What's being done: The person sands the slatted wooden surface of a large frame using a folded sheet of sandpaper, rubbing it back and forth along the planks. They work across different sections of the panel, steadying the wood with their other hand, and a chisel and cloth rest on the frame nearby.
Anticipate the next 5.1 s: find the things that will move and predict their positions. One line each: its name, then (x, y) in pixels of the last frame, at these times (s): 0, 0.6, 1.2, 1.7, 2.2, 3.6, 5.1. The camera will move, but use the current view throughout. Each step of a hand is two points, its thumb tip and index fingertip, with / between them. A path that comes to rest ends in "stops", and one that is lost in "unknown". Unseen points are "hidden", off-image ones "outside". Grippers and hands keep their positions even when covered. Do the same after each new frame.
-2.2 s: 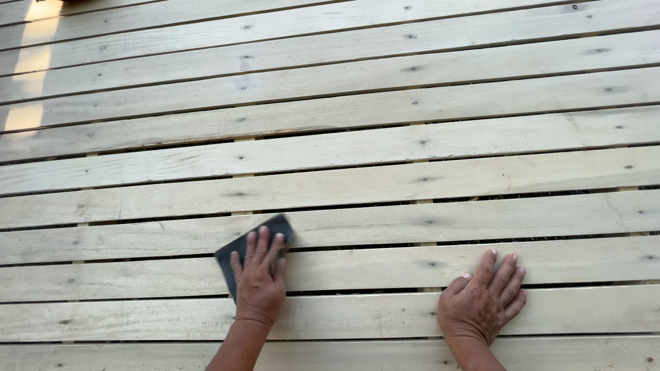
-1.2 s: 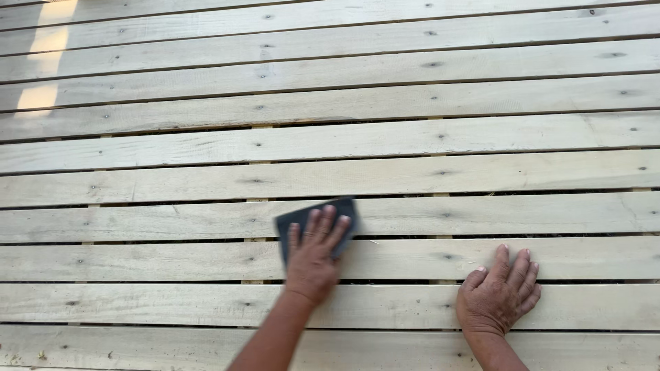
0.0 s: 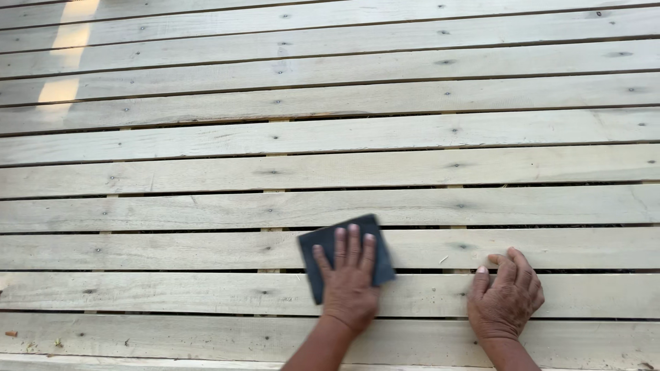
dark folded sandpaper sheet: (345, 257) (314, 259) (281, 259) (254, 263) (283, 268) (379, 241) (280, 237)
left hand: (374, 281)/(366, 239) (332, 277)/(344, 277) (300, 277)/(312, 275) (267, 281)/(285, 277) (312, 270)/(318, 260) (411, 262)/(411, 225) (309, 240)/(298, 210)
right hand: (482, 270)/(495, 258) (470, 272)/(482, 260) (472, 272)/(485, 258) (478, 273)/(492, 257) (486, 271)/(501, 257) (488, 273)/(506, 255) (487, 253)/(527, 237)

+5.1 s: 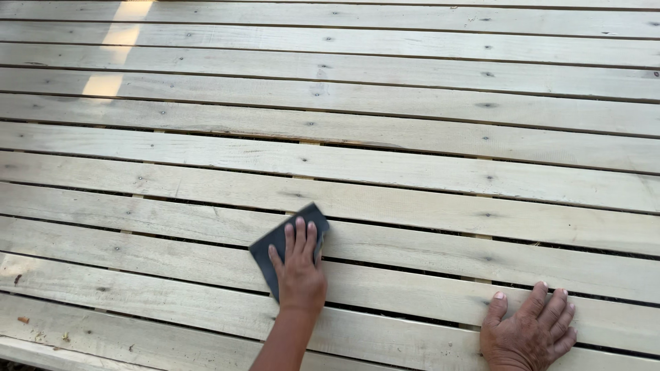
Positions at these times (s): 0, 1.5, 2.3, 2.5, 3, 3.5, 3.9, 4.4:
dark folded sandpaper sheet: (290, 248) (295, 298) (365, 259) (396, 291) (416, 303) (364, 246) (303, 255) (380, 275)
left hand: (318, 255)/(311, 223) (315, 309)/(316, 265) (387, 273)/(387, 231) (404, 318)/(425, 282) (437, 331)/(447, 292) (397, 264)/(393, 223) (330, 270)/(342, 240) (386, 301)/(417, 274)
right hand: (500, 295)/(545, 285) (501, 280)/(548, 269) (497, 288)/(538, 274) (500, 292)/(535, 275) (499, 295)/(536, 279) (495, 295)/(532, 279) (492, 298)/(523, 280) (488, 297)/(519, 279)

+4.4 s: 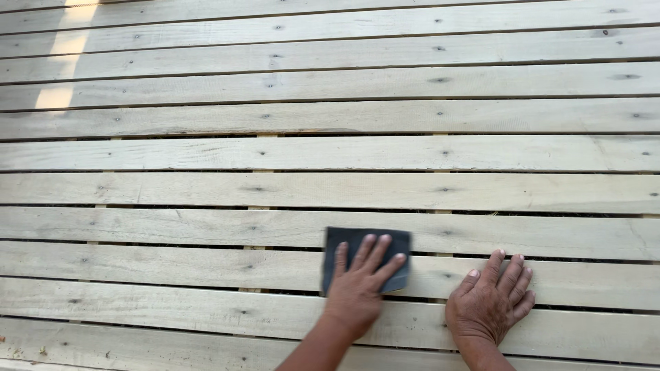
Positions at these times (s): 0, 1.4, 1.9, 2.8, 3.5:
dark folded sandpaper sheet: (366, 261) (356, 280) (383, 282) (338, 271) (399, 277)
left hand: (374, 285)/(402, 256) (389, 307)/(387, 305) (399, 303)/(404, 304) (359, 289)/(362, 296) (417, 297)/(422, 304)

